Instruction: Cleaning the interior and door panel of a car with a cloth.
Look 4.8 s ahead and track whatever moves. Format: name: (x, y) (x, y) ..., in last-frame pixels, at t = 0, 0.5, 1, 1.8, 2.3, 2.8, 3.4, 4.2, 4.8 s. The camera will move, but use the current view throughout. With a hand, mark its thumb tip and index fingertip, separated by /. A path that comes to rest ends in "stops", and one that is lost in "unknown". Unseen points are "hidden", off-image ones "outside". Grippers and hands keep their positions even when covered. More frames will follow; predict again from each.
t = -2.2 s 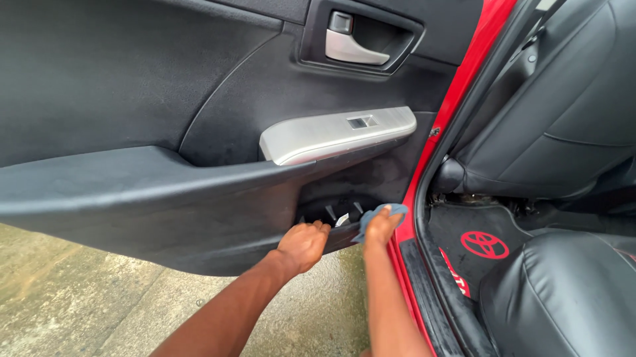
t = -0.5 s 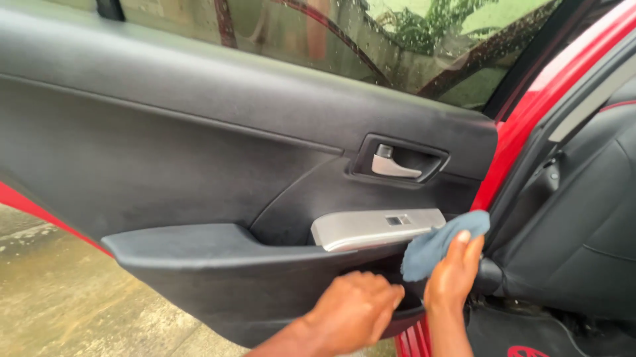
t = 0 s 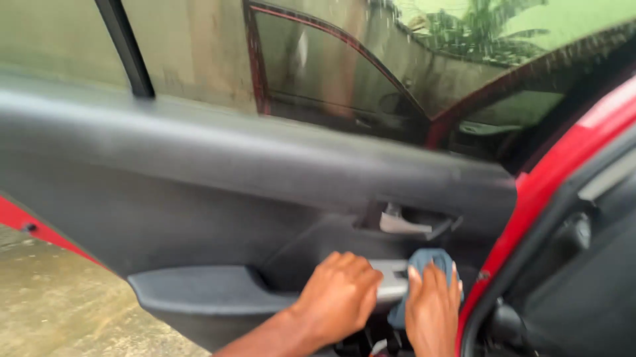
blue-grey cleaning cloth: (429, 268) (429, 267) (416, 158) (406, 217) (586, 96) outside outside outside (526, 194)
left hand: (374, 290)/(375, 284) (380, 200)/(391, 173) (270, 171)/(274, 108) (312, 233)/(336, 170) outside outside outside outside outside
right hand: (411, 274)/(425, 267) (437, 256)/(439, 256) (387, 155)/(406, 161) (433, 210)/(447, 211) (632, 95)/outside outside/(617, 71) (555, 77)/(565, 78) (608, 79)/(574, 51) (519, 191)/(517, 188)

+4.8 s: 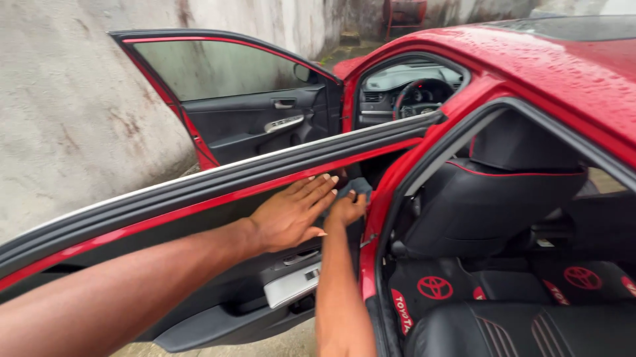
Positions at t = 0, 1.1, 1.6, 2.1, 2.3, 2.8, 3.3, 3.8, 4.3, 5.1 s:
blue-grey cleaning cloth: (357, 188) (328, 178) (318, 185) (350, 173) (314, 178) (324, 178) (316, 174) (323, 185) (319, 197) (319, 194)
left hand: (323, 234)/(332, 191) (285, 260)/(292, 202) (259, 245)/(272, 203) (271, 245)/(273, 205) (267, 248)/(262, 221) (227, 261)/(229, 241) (192, 278)/(203, 255) (204, 271)/(214, 246) (221, 265)/(235, 222) (228, 264)/(242, 219)
right hand: (352, 189)/(353, 185) (318, 174)/(333, 167) (326, 173)/(340, 165) (341, 167)/(355, 163) (296, 189)/(303, 179) (305, 177)/(319, 167) (305, 164)/(320, 157) (298, 186)/(311, 174) (305, 189)/(327, 181) (303, 194)/(320, 184)

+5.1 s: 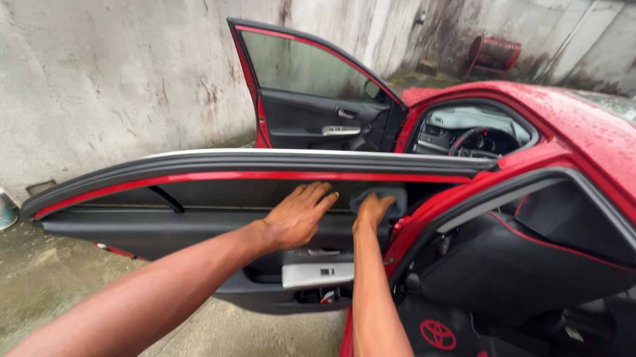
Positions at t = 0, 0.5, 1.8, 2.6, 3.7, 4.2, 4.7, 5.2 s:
blue-grey cleaning cloth: (380, 199) (384, 207) (358, 212) (352, 194) (300, 183) (340, 191) (348, 193) (336, 192)
left hand: (313, 224)/(335, 194) (308, 222)/(330, 193) (287, 226)/(306, 196) (282, 228)/(298, 195) (236, 230)/(240, 194) (241, 237)/(247, 201) (254, 240)/(260, 205) (265, 240)/(271, 205)
right hand: (367, 195)/(383, 191) (374, 199)/(384, 194) (354, 206)/(365, 198) (350, 193)/(353, 190) (296, 183)/(310, 170) (334, 191)/(352, 188) (335, 198)/(342, 187) (328, 200)/(339, 191)

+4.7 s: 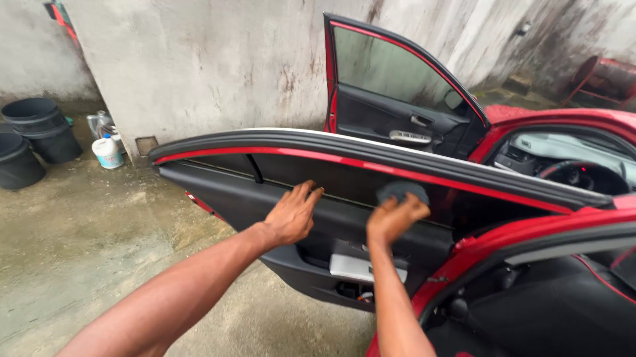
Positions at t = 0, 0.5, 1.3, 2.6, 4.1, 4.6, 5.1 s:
blue-grey cleaning cloth: (401, 194) (390, 191) (408, 205) (400, 221) (309, 172) (283, 170) (248, 186)
left hand: (307, 216)/(319, 187) (316, 219)/(328, 189) (320, 220)/(330, 192) (295, 223)/(300, 196) (252, 226)/(249, 196) (235, 236)/(235, 206) (228, 238)/(224, 208)
right hand: (388, 197)/(398, 188) (381, 197)/(393, 191) (401, 201)/(416, 200) (408, 217)/(408, 215) (298, 174)/(320, 163) (273, 173)/(293, 163) (256, 192)/(260, 173)

